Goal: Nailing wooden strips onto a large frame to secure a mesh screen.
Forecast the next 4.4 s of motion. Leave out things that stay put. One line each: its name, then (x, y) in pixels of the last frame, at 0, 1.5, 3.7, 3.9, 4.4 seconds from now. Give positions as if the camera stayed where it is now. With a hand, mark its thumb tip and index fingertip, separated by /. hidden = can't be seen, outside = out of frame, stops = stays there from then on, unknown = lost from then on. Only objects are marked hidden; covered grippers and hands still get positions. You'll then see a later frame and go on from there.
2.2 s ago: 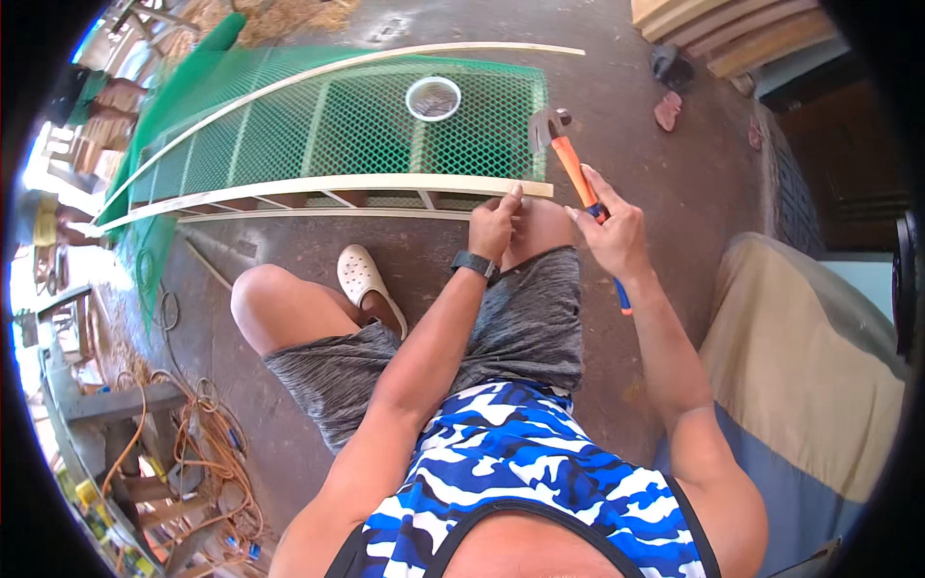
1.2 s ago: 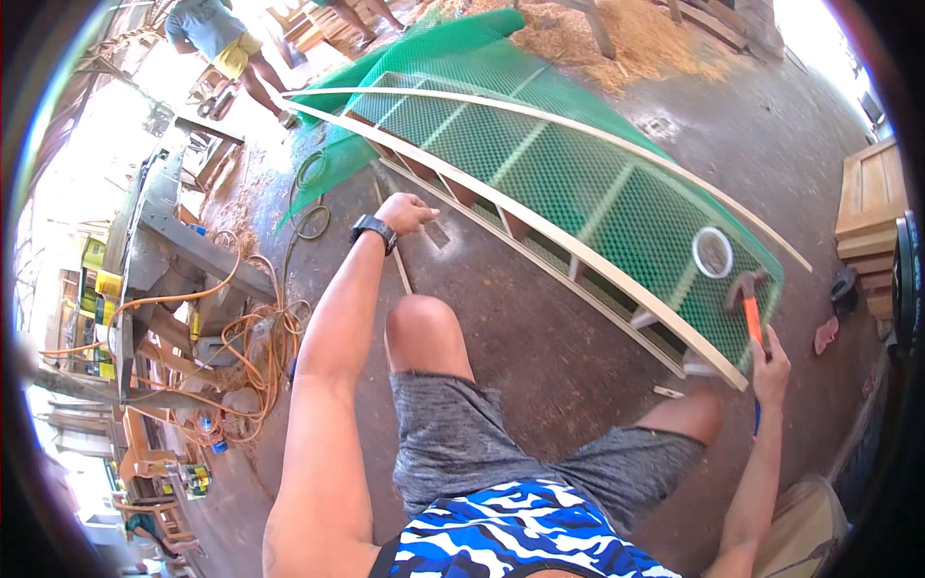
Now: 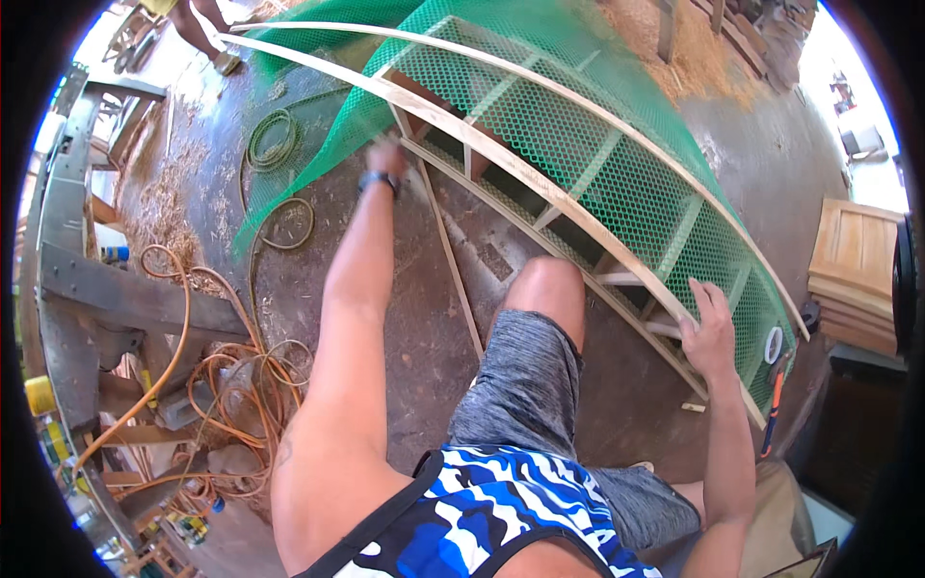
long wide pale wooden strip: (499, 156) (551, 198) (494, 115) (493, 119) (484, 119)
green plastic mesh sheet: (462, 79) (462, 79) (495, 85) (490, 81) (456, 65)
short thin wooden stick: (452, 264) (316, 401) (266, 238) stops
left hand: (399, 144)/(395, 149) (343, 411)/(331, 408) (390, 92)/(398, 90) (399, 85)/(406, 86) (394, 87)/(407, 87)
right hand: (687, 322)/(695, 283) (662, 318)/(688, 274) (536, 154)/(541, 146) (534, 154)/(538, 146) (505, 157)/(511, 147)

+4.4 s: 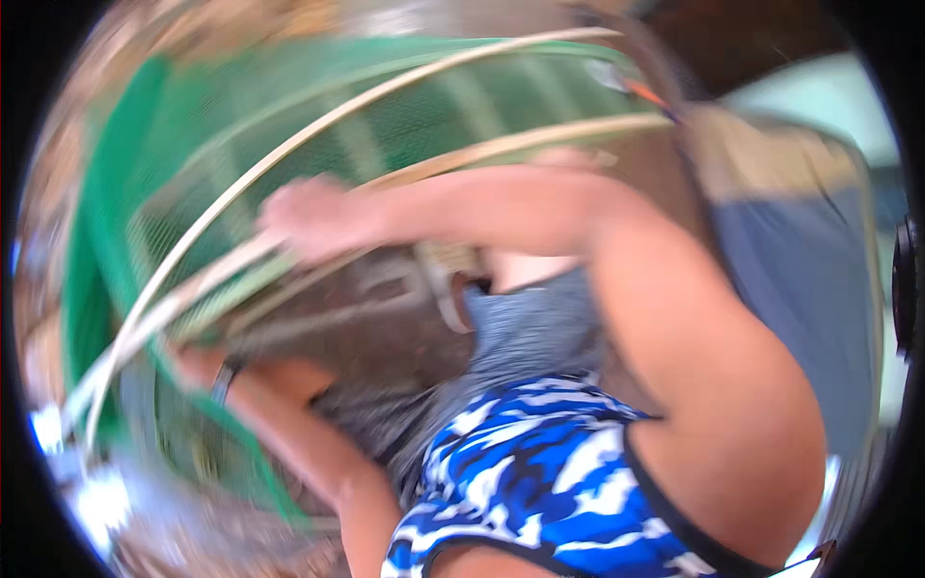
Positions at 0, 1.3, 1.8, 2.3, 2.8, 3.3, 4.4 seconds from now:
long wide pale wooden strip: (253, 251) (280, 238) stops
long thin pale wooden strip: (267, 163) (267, 163) (299, 149) stops
green plastic mesh sheet: (166, 224) (176, 189) (150, 221) (135, 234) (138, 253) (135, 256) (131, 259)
left hand: (166, 322)/(170, 304) (193, 338)/(163, 331) (161, 322)/(168, 317) (166, 325)/(174, 320) (163, 321)/(169, 317) stops
right hand: (301, 247)/(294, 234) (300, 228)/(293, 208) (258, 94)/(264, 134) (238, 108)/(258, 145) (235, 98)/(254, 138) stops

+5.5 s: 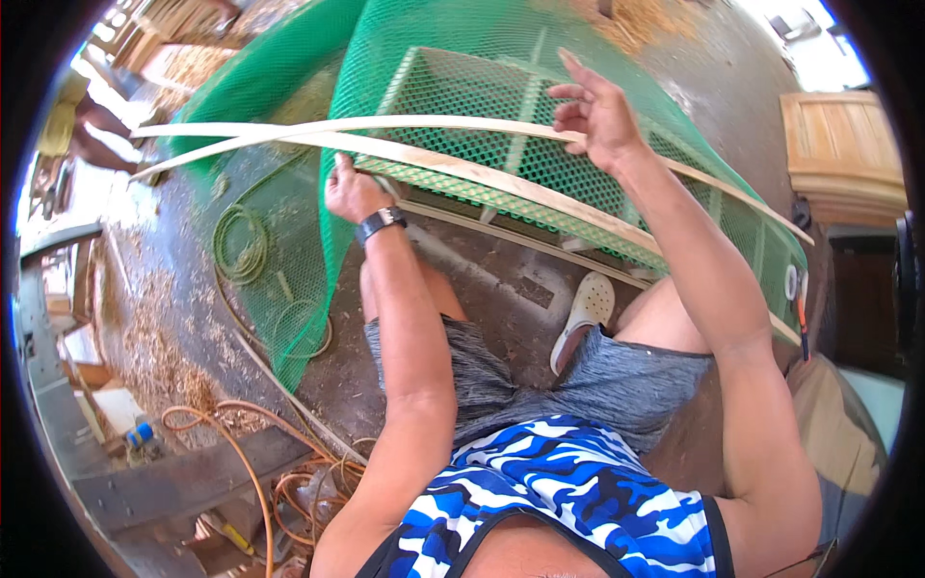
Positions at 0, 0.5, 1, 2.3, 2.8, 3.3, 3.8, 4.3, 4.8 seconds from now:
long wide pale wooden strip: (499, 179) (499, 179) (499, 179) (498, 177) (478, 172) stops
long thin pale wooden strip: (564, 136) (534, 133) (488, 120) (535, 129) stops
green plastic mesh sheet: (426, 84) (417, 88) (387, 73) (432, 84) (424, 85) stops
left hand: (336, 151)/(348, 156) (327, 178)/(316, 168) (323, 191)/(311, 170) (357, 154)/(364, 157) (337, 152)/(350, 159) (337, 154)/(347, 159) (342, 152)/(351, 155) stops
right hand: (568, 61)/(551, 95) (538, 53)/(526, 87) (510, 66)/(505, 98) (511, 184)/(497, 154) (497, 178)/(492, 166) (498, 180)/(493, 171) (499, 181)/(494, 171) (499, 184)/(493, 173) (495, 188)/(489, 177)

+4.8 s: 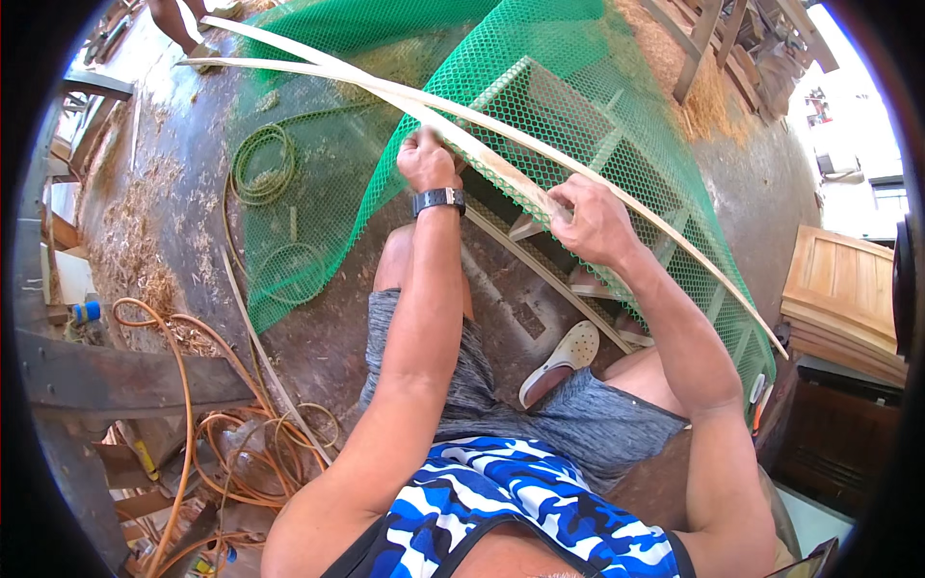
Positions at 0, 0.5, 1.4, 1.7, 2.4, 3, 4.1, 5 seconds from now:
long wide pale wooden strip: (538, 197) (537, 196) (535, 197) (526, 192) (514, 181) (513, 183) (499, 175) (558, 280)
left hand: (424, 120)/(431, 124) (424, 118)/(432, 127) (426, 121)/(433, 127) (426, 121)/(433, 127) (427, 126)/(435, 133) (425, 130)/(434, 129) (433, 148)/(426, 135) (380, 126)/(378, 122)
right hand: (557, 213)/(554, 201) (559, 213)/(554, 196) (553, 224)/(546, 198) (536, 223)/(530, 192) (513, 219)/(517, 178) (510, 223)/(516, 177) (495, 222)/(506, 181) (739, 391)/(741, 390)

